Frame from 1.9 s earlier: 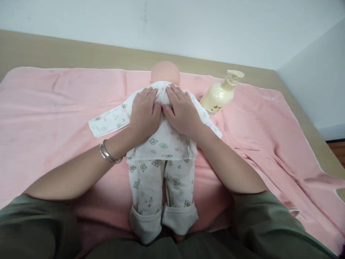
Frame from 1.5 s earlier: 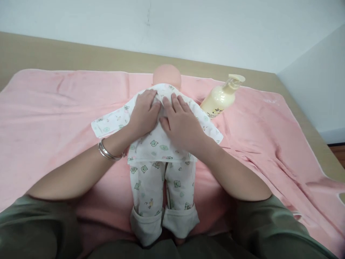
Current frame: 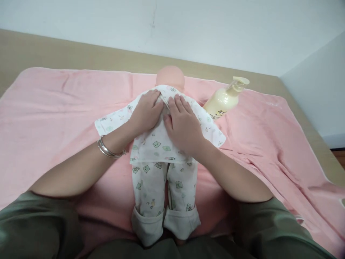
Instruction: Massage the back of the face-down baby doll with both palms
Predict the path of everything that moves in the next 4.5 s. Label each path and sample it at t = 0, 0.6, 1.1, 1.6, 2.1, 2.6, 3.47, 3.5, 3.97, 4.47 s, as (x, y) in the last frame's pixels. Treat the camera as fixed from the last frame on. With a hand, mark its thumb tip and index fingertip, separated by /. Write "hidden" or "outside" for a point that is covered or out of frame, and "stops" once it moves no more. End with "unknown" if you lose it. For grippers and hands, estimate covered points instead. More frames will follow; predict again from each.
right hand: (167, 112)/(169, 96) (171, 105)/(173, 91) (168, 112)/(164, 96) (175, 105)/(169, 87) (169, 110)/(162, 93) (167, 112)/(163, 96) (169, 110)/(164, 81) (174, 105)/(169, 75) (246, 60)/(261, 22) (224, 64)/(218, 61)

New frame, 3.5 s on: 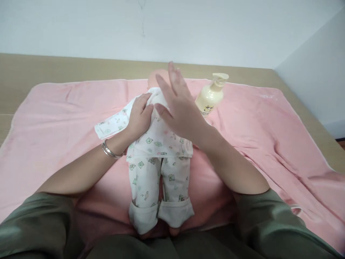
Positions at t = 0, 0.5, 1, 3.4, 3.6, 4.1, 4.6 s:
left hand: (151, 104)/(157, 97) (183, 87)/(186, 78) (189, 53)/(200, 69) unknown
right hand: (159, 104)/(153, 77) (217, 57)/(228, 23) (201, 63)/(200, 61) unknown

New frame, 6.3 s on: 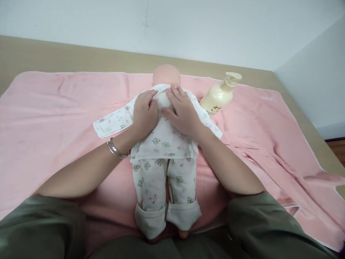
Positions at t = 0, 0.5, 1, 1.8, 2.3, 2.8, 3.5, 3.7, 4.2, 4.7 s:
left hand: (154, 101)/(161, 95) (153, 101)/(159, 93) (153, 101)/(159, 94) (155, 99)/(159, 91) (159, 103)/(159, 92) (162, 106)/(160, 92) (159, 102)/(160, 92) (163, 108)/(162, 94) (155, 98)/(160, 94) (160, 103)/(162, 94)
right hand: (164, 108)/(164, 89) (163, 113)/(162, 94) (163, 112)/(163, 93) (164, 113)/(170, 96) (166, 107)/(173, 93) (168, 102)/(173, 89) (168, 103)/(169, 91) (168, 104)/(171, 89) (166, 111)/(167, 100) (167, 106)/(169, 107)

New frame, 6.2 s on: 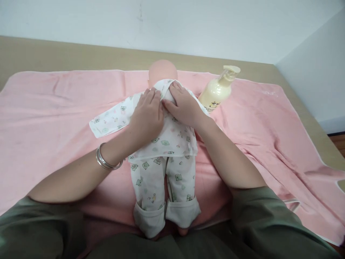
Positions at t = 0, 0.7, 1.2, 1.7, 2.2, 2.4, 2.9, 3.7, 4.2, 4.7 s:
left hand: (161, 104)/(162, 91) (156, 100)/(157, 92) (152, 96)/(156, 89) (154, 95)/(159, 93) (154, 100)/(156, 89) (153, 99)/(156, 91) (151, 100)/(157, 92) (152, 99)/(156, 91) (170, 52)/(179, 61) (189, 46)/(202, 68)
right hand: (164, 100)/(166, 87) (163, 103)/(166, 90) (162, 105)/(166, 96) (161, 110)/(162, 97) (165, 98)/(170, 86) (167, 96)/(164, 78) (163, 103)/(157, 87) (161, 103)/(159, 88) (257, 23)/(216, 29) (206, 49)/(197, 61)

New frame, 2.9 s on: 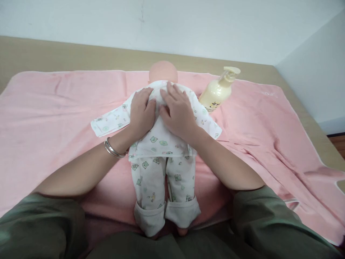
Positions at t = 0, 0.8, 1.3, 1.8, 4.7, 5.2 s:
left hand: (153, 100)/(158, 92) (153, 99)/(157, 91) (172, 53)/(180, 62) (190, 47)/(203, 69) unknown
right hand: (165, 104)/(158, 88) (162, 104)/(160, 89) (258, 25)/(217, 31) (207, 51)/(198, 62) unknown

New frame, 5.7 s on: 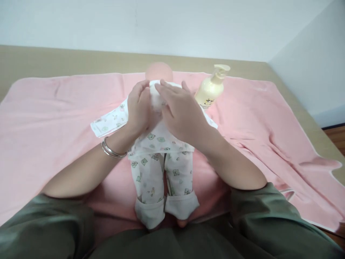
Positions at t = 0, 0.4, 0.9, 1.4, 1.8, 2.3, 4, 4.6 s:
left hand: (148, 81)/(153, 83) (149, 94)/(152, 90) (151, 94)/(152, 89) (151, 94)/(151, 90) (151, 96)/(152, 90) (149, 98)/(149, 88) unknown
right hand: (167, 102)/(152, 85) (157, 104)/(149, 92) (155, 116)/(148, 98) (152, 117)/(147, 99) (158, 105)/(158, 87) (161, 98)/(164, 83) (159, 104)/(163, 95) (160, 110)/(158, 94)

